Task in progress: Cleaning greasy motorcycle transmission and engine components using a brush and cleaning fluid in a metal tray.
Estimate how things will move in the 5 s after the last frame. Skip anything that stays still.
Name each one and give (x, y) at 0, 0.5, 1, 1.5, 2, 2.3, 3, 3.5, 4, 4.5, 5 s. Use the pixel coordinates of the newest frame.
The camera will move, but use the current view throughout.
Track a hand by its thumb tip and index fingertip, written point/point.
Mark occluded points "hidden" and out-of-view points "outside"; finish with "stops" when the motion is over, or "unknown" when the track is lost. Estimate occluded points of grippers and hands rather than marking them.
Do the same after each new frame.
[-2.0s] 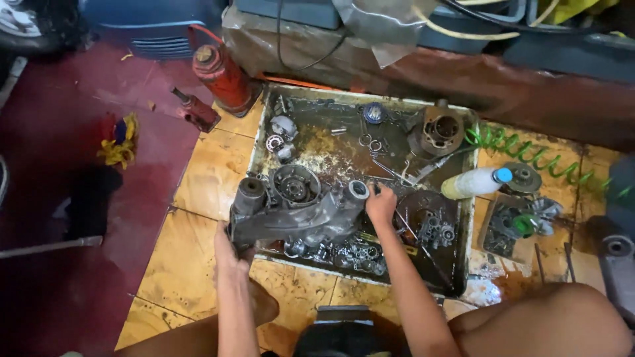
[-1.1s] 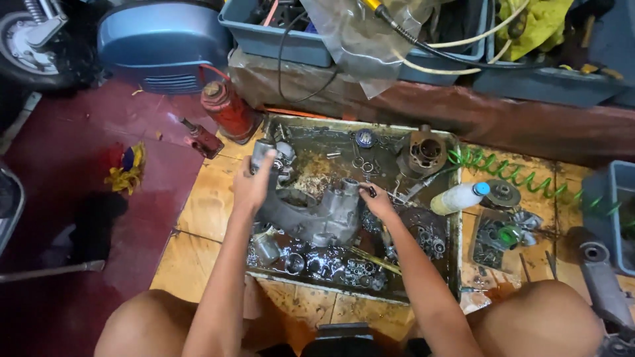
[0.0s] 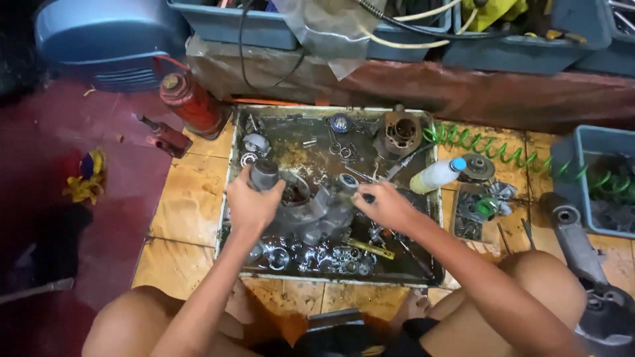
paintbrush with cream and black handle: (359, 197) (369, 181) (370, 185) (358, 192) (368, 184) (368, 207) (356, 224) (350, 244) (340, 245) (344, 191) (337, 185)
left hand: (284, 184)/(268, 174) (287, 181)/(269, 169) (285, 182)/(271, 173) (274, 182)/(262, 177) (288, 185)/(276, 176) (277, 175)/(261, 171) (270, 175)/(258, 175) (268, 183)/(257, 183) (290, 186)/(277, 180) (290, 189)/(274, 179) (286, 191)/(273, 182)
right hand: (357, 203)/(360, 211) (365, 184)/(361, 188) (367, 190)/(369, 191) (353, 199)/(357, 204) (362, 192)/(362, 196) (356, 213)/(357, 203) (354, 230)/(358, 232) (355, 253)/(349, 249) (339, 261)/(342, 260) (346, 206)/(340, 199) (335, 199)/(334, 200)

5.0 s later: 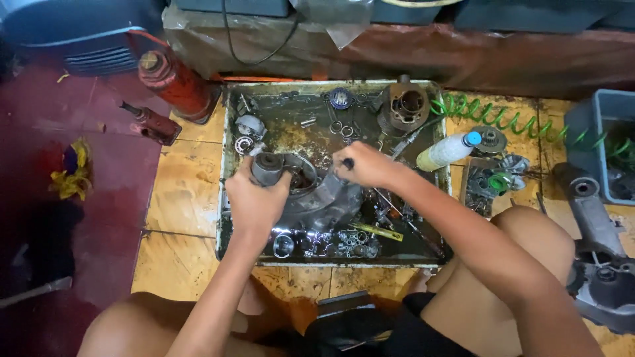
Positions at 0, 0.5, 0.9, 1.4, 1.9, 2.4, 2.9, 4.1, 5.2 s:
paintbrush with cream and black handle: (342, 166) (358, 152) (368, 162) (371, 166) (367, 158) (378, 166) (391, 176) (380, 159) (386, 161)
left hand: (289, 176)/(272, 167) (284, 173)/(267, 164) (284, 173)/(269, 160) (284, 171)/(272, 160) (270, 172)/(256, 158) (275, 171)/(261, 163) (272, 171)/(253, 163) (266, 176)/(253, 175) (262, 171)/(252, 168)
right hand: (341, 181)/(339, 182) (353, 163)/(351, 164) (363, 169)/(365, 172) (364, 175)/(363, 175) (361, 163)/(360, 164) (379, 176)/(375, 183) (383, 180)/(384, 179) (376, 168)/(374, 167) (382, 167)/(379, 167)

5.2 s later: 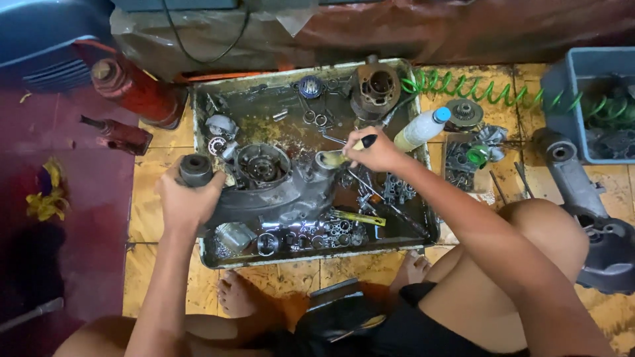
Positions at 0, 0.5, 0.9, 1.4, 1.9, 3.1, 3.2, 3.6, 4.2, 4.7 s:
gray metal engine crankcase: (268, 195) (276, 190) (270, 197) (264, 187) (267, 195) (261, 171) (261, 177) (265, 214) (271, 205) (289, 186)
paintbrush with cream and black handle: (353, 148) (343, 150) (346, 151) (338, 176) (336, 187) (350, 190) (352, 192) (361, 170) (342, 211) (335, 215)
left hand: (223, 174)/(212, 172) (237, 149)/(220, 150) (220, 145)/(203, 151) (198, 123)/(178, 139) (210, 144)/(194, 149) (294, 213)/(290, 183) (306, 223)/(307, 191) (338, 260)/(344, 241) (330, 252)/(340, 251) (322, 227)/(310, 203)
right hand: (349, 154)/(346, 155) (340, 160)/(337, 154) (337, 154)/(334, 152) (331, 186)/(332, 185) (333, 199)/(326, 198) (338, 183)/(332, 186) (335, 185)/(335, 188) (352, 169)/(347, 167) (336, 211)/(336, 210) (327, 214)/(328, 213)

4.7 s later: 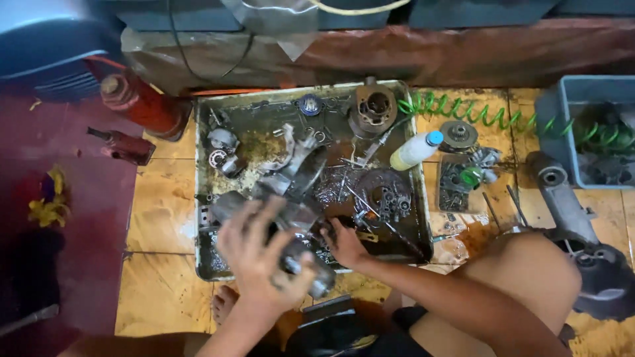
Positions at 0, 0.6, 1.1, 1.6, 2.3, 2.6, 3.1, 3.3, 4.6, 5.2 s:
gray metal engine crankcase: (283, 203) (277, 200) (275, 193) (273, 195) (277, 202) (284, 204) (288, 202) (292, 203) (287, 198) (280, 193)
paintbrush with cream and black handle: (328, 231) (316, 235) (322, 217) (340, 217) (322, 187) (320, 169) (321, 153) (315, 160) (333, 146) (317, 171)
left hand: (308, 249)/(298, 225) (290, 226)/(207, 172) (277, 230)/(240, 195) (270, 231)/(235, 198) (280, 242)/(240, 211) (284, 249)/(249, 218) (290, 246)/(256, 211) (293, 247)/(260, 208) (293, 231)/(257, 193) (286, 224)/(247, 188)
right hand: (321, 230)/(323, 230) (305, 232)/(314, 247) (334, 240)/(320, 223) (342, 217)/(331, 212) (313, 191)/(308, 188) (306, 168)/(311, 176) (309, 157)/(311, 170) (304, 166)/(305, 173) (319, 152)/(322, 161) (310, 177)/(319, 182)

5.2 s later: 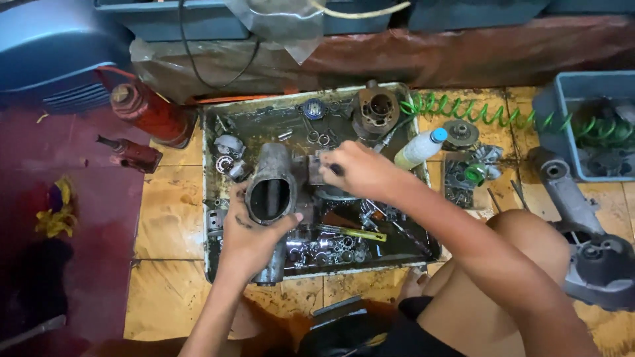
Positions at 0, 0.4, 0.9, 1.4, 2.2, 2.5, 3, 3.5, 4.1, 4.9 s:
gray metal engine crankcase: (298, 188) (293, 185) (287, 189) (280, 188) (286, 193) (287, 197) (287, 201) (287, 207) (282, 202) (281, 204)
paintbrush with cream and black handle: (330, 168) (331, 164) (368, 149) (378, 156) (323, 174) (328, 163) (313, 175) (292, 190) (279, 186) (233, 166)
left hand: (306, 217)/(265, 185) (300, 219)/(260, 187) (288, 221)/(251, 186) (277, 220)/(241, 187) (298, 219)/(265, 180) (293, 220)/(263, 187) (293, 219)/(260, 179) (285, 222)/(258, 182) (283, 215)/(260, 183) (284, 214)/(263, 181)
right hand: (324, 173)/(332, 178) (329, 176)/(340, 180) (352, 157)/(351, 164) (365, 163)/(370, 166) (306, 178)/(298, 177) (314, 171)/(311, 167) (297, 183)/(295, 184) (284, 199)/(276, 201) (278, 194)/(273, 201) (224, 195)/(228, 172)

